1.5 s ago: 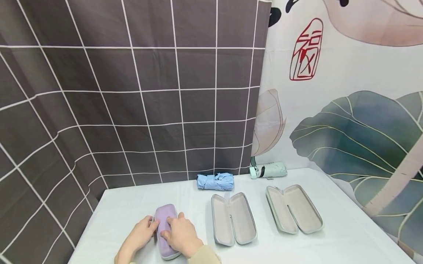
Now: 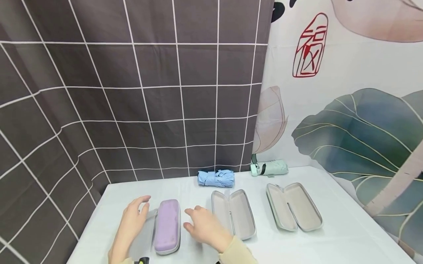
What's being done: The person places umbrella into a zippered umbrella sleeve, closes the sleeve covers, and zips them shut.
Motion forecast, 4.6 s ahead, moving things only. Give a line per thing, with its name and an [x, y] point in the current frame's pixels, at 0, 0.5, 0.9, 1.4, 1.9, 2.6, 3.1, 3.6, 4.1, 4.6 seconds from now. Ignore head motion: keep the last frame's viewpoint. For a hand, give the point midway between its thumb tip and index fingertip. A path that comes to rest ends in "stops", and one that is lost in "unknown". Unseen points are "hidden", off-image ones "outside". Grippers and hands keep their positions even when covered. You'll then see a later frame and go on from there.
folded blue umbrella: [216, 179] [216, 179] [216, 179] [216, 179] [216, 179] [214, 178] [214, 179] [212, 178] [210, 180] [222, 196]
left hand: [149, 201] [179, 199] [198, 204] [211, 210] stops
right hand: [187, 220] [206, 204] [214, 194] [222, 185] [220, 178] [214, 179] [216, 180] [215, 178] [215, 179] [226, 194]

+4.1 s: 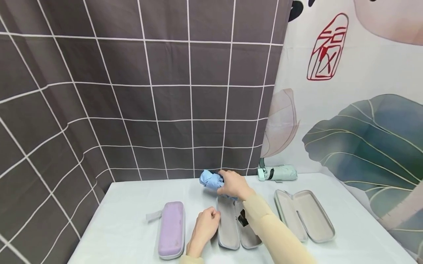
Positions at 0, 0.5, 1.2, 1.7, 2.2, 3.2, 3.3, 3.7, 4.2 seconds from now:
folded blue umbrella: [217, 183] [230, 201] [246, 218] [247, 219] [247, 218] [249, 218] stops
left hand: [220, 217] [219, 217] [219, 217] [219, 217] [218, 217] [222, 216] [223, 216] [223, 216] [223, 208]
right hand: [222, 182] [233, 199] [248, 211] [249, 212] [249, 210] [253, 206] [258, 205] [264, 213] [264, 216]

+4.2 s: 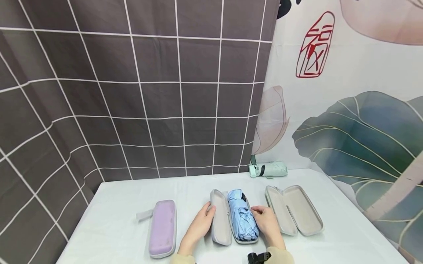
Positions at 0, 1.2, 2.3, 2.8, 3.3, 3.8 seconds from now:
blue zippered umbrella case: [232, 218] [238, 216] [244, 216] stops
left hand: [215, 205] [234, 209] [250, 217] [251, 219] stops
right hand: [255, 212] [255, 213] [255, 213] [257, 218] [257, 219] [246, 205]

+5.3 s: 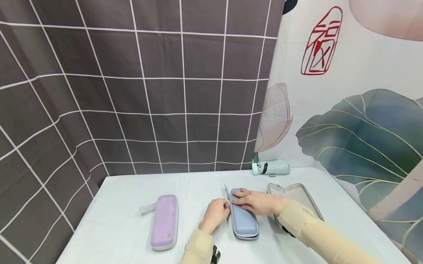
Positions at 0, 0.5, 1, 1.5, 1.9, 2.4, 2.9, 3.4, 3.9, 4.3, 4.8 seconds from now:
blue zippered umbrella case: [244, 213] [244, 213] [244, 213] [242, 213] [239, 213] [232, 211] stops
left hand: [231, 211] [230, 213] [230, 218] [230, 225] [225, 229] [213, 225] [211, 221] [210, 219] stops
right hand: [240, 205] [247, 214] [248, 214] [247, 214] [244, 214] [237, 211] stops

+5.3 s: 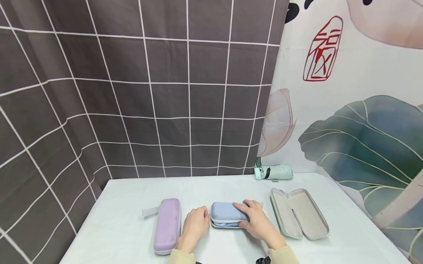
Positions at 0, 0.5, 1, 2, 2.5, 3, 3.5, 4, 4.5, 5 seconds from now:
left hand: [209, 219] [210, 219] [212, 223] [217, 222] [221, 223] [218, 220] unknown

